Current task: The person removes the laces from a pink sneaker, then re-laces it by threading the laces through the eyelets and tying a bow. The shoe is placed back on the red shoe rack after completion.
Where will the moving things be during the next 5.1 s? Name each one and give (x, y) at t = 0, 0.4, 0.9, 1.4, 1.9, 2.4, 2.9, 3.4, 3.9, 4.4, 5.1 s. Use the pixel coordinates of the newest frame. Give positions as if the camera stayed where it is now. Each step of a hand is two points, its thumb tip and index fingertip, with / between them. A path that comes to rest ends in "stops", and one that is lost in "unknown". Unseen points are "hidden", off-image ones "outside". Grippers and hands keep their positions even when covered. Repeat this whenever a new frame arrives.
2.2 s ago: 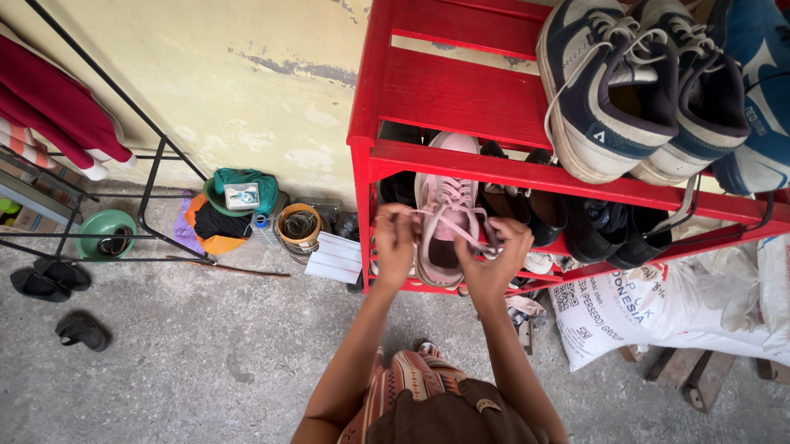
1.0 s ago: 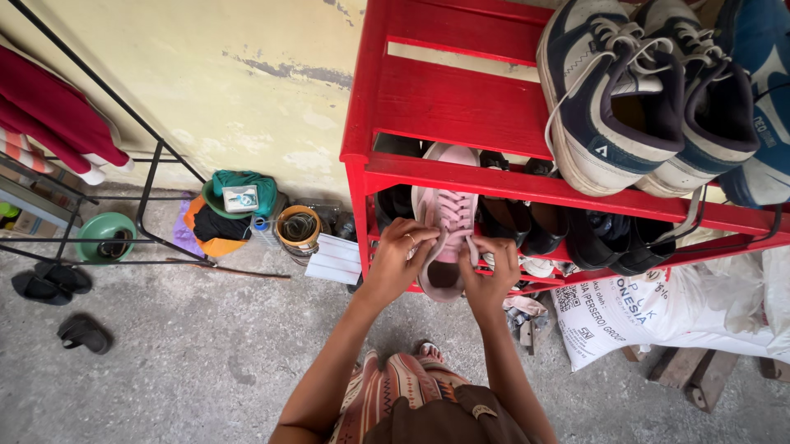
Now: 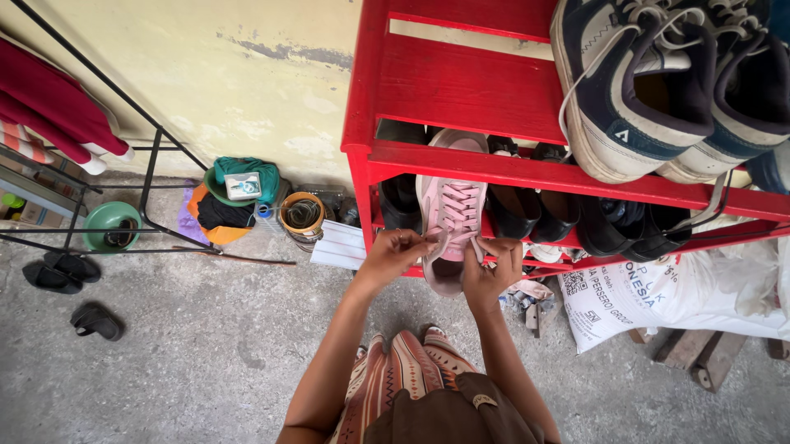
pink shoelace: (458, 210) (459, 211) (454, 214) (462, 213) (460, 211) (459, 212) (464, 215) (460, 220) (455, 236) (457, 225) (462, 209)
left hand: (430, 248)/(430, 248) (434, 246)/(434, 241) (428, 246)/(424, 255) (437, 241)/(437, 244) (427, 234)/(432, 242) (427, 232)/(429, 229) (432, 241)/(428, 237) (360, 232)/(365, 217) (346, 302)/(338, 291) (210, 255)/(250, 245) (468, 244)/(469, 240)
right hand: (471, 242)/(480, 240) (473, 243)/(481, 242) (470, 246)/(478, 242) (455, 257)/(459, 242) (457, 238)/(460, 233) (472, 240)/(487, 245) (473, 239)/(487, 245) (474, 242)/(487, 247) (471, 242)/(486, 248) (471, 242)/(485, 248) (492, 237)/(495, 231)

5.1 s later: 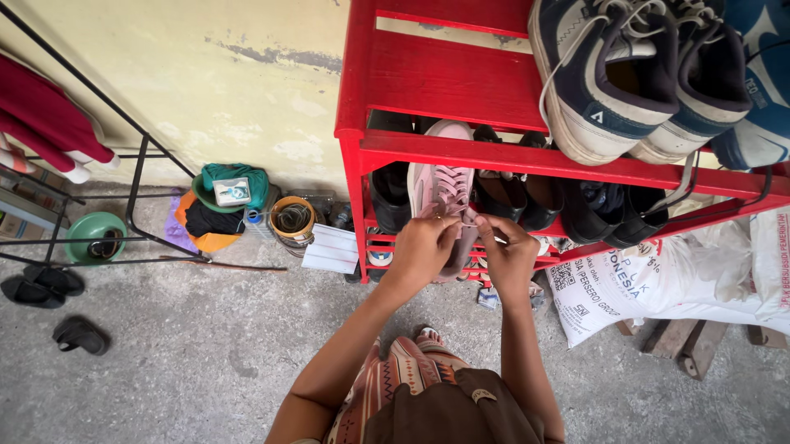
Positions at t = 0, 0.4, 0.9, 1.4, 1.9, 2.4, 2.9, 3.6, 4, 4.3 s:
left hand: (458, 226)/(459, 223) (453, 222)/(451, 221) (458, 221)/(456, 220) (460, 225)/(461, 220) (459, 223)/(465, 213) (440, 227)/(434, 183) (439, 229)/(412, 211) (430, 223)/(422, 221) stops
right hand: (480, 220)/(483, 215) (477, 221)/(481, 218) (471, 229)/(475, 220) (475, 223)/(476, 214) (478, 220)/(472, 212) (504, 211)/(499, 213) (577, 243)/(584, 235) (507, 228)/(505, 231) (479, 241)/(475, 226) (467, 247)/(468, 233)

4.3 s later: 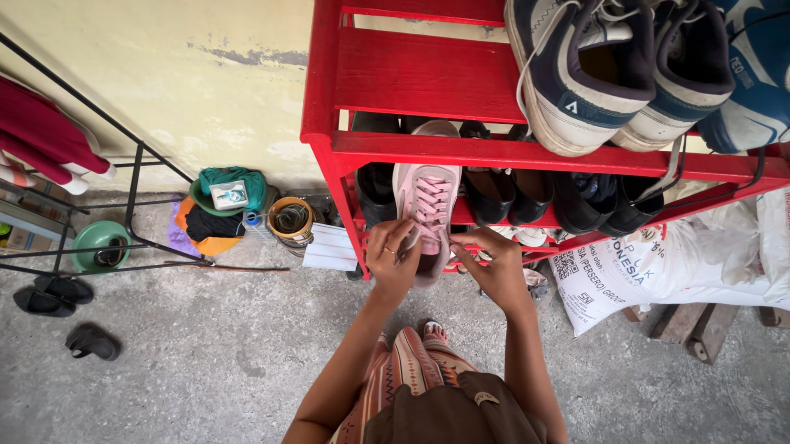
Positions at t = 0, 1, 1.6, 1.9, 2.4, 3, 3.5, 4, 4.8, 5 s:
pink shoelace: (432, 203) (437, 197) (436, 198) (435, 193) (431, 197) (432, 193) stops
left hand: (414, 231)/(410, 221) (420, 220)/(414, 211) (414, 229)/(408, 214) (394, 214)/(395, 213) (421, 229)/(403, 211) (406, 215)/(406, 213) (420, 190)/(427, 179) (413, 191)/(411, 183) (420, 175)/(424, 160) (416, 179)/(414, 160)
right hand: (454, 249)/(454, 234) (470, 229)/(468, 232) (468, 221)/(465, 226) (470, 219)/(466, 223) (471, 216)/(466, 221) (451, 202)/(452, 191) (441, 192)/(440, 179) (449, 186)/(456, 177) (444, 176)/(448, 162) (448, 175)/(455, 157)

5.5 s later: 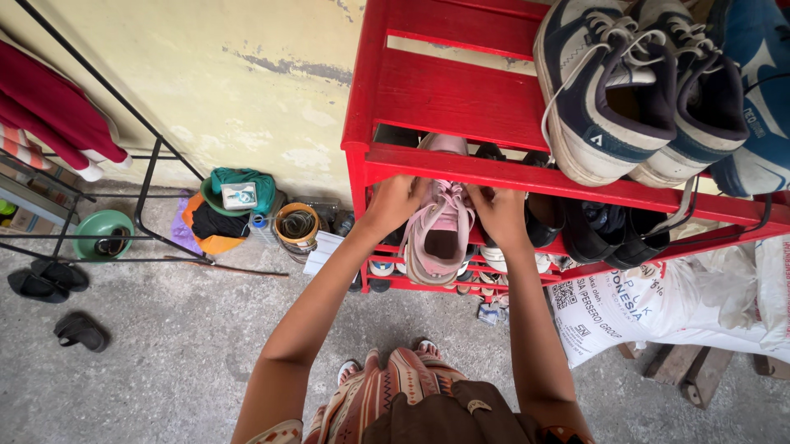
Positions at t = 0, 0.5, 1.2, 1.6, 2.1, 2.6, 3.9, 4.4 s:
left hand: (427, 177)/(425, 171) (433, 177)/(432, 160) (430, 191)/(430, 178) (427, 199)/(431, 179) (426, 204)/(429, 192) (431, 224)/(445, 211) (434, 216)/(433, 211) (430, 222)/(442, 208)
right hand: (470, 182)/(469, 177) (461, 182)/(468, 181) (460, 198)/(459, 182) (460, 198)/(461, 188) (473, 199)/(470, 191) (457, 220)/(455, 207) (466, 215)/(465, 206) (461, 217)/(462, 210)

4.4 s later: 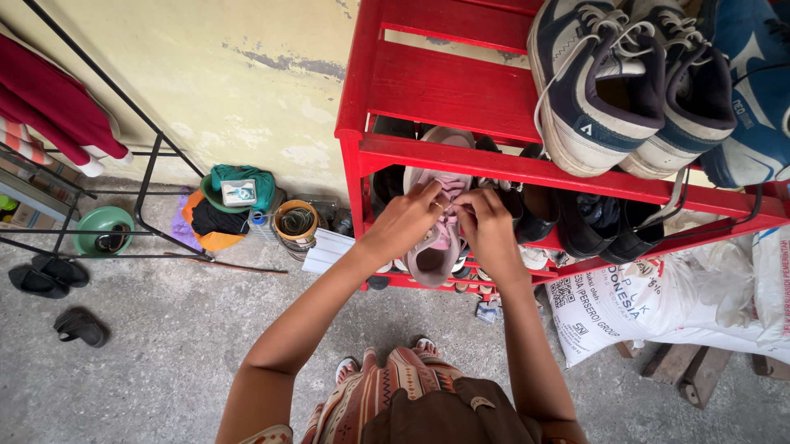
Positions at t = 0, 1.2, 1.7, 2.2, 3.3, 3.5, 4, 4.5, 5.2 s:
pink shoelace: (449, 195) (439, 202) (443, 200) (443, 202) (442, 202) (445, 201) (448, 210) (446, 217) (454, 214)
left hand: (428, 215)/(440, 201) (424, 226)/(428, 213) (432, 212)/(431, 204) (426, 209)/(419, 202) (431, 228)/(433, 224) (429, 224)/(431, 223) (428, 239)/(428, 220) (427, 232)/(422, 224) (400, 238)/(373, 255)
right hand: (458, 210)/(459, 202) (455, 220)/(448, 204) (460, 207)/(463, 200) (467, 198)/(470, 199) (447, 232)/(445, 219) (443, 230)/(440, 218) (440, 246)/(443, 232) (466, 236)/(470, 231) (474, 237)/(481, 232)

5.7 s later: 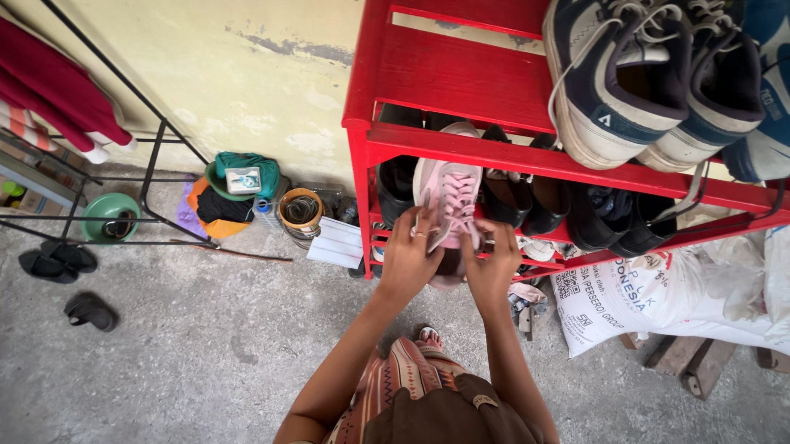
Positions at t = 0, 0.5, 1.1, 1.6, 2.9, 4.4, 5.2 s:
left hand: (440, 245)/(432, 205) (419, 231)/(419, 204) (424, 229)/(423, 206) (436, 237)/(428, 209) (433, 225)/(437, 207) (437, 231)/(439, 227) (439, 245)/(435, 210)
right hand: (467, 233)/(478, 224) (467, 233)/(478, 223) (467, 229)/(469, 225) (459, 235)/(469, 231) (461, 235)/(469, 222) (459, 236)/(460, 226) (458, 239)/(469, 219)

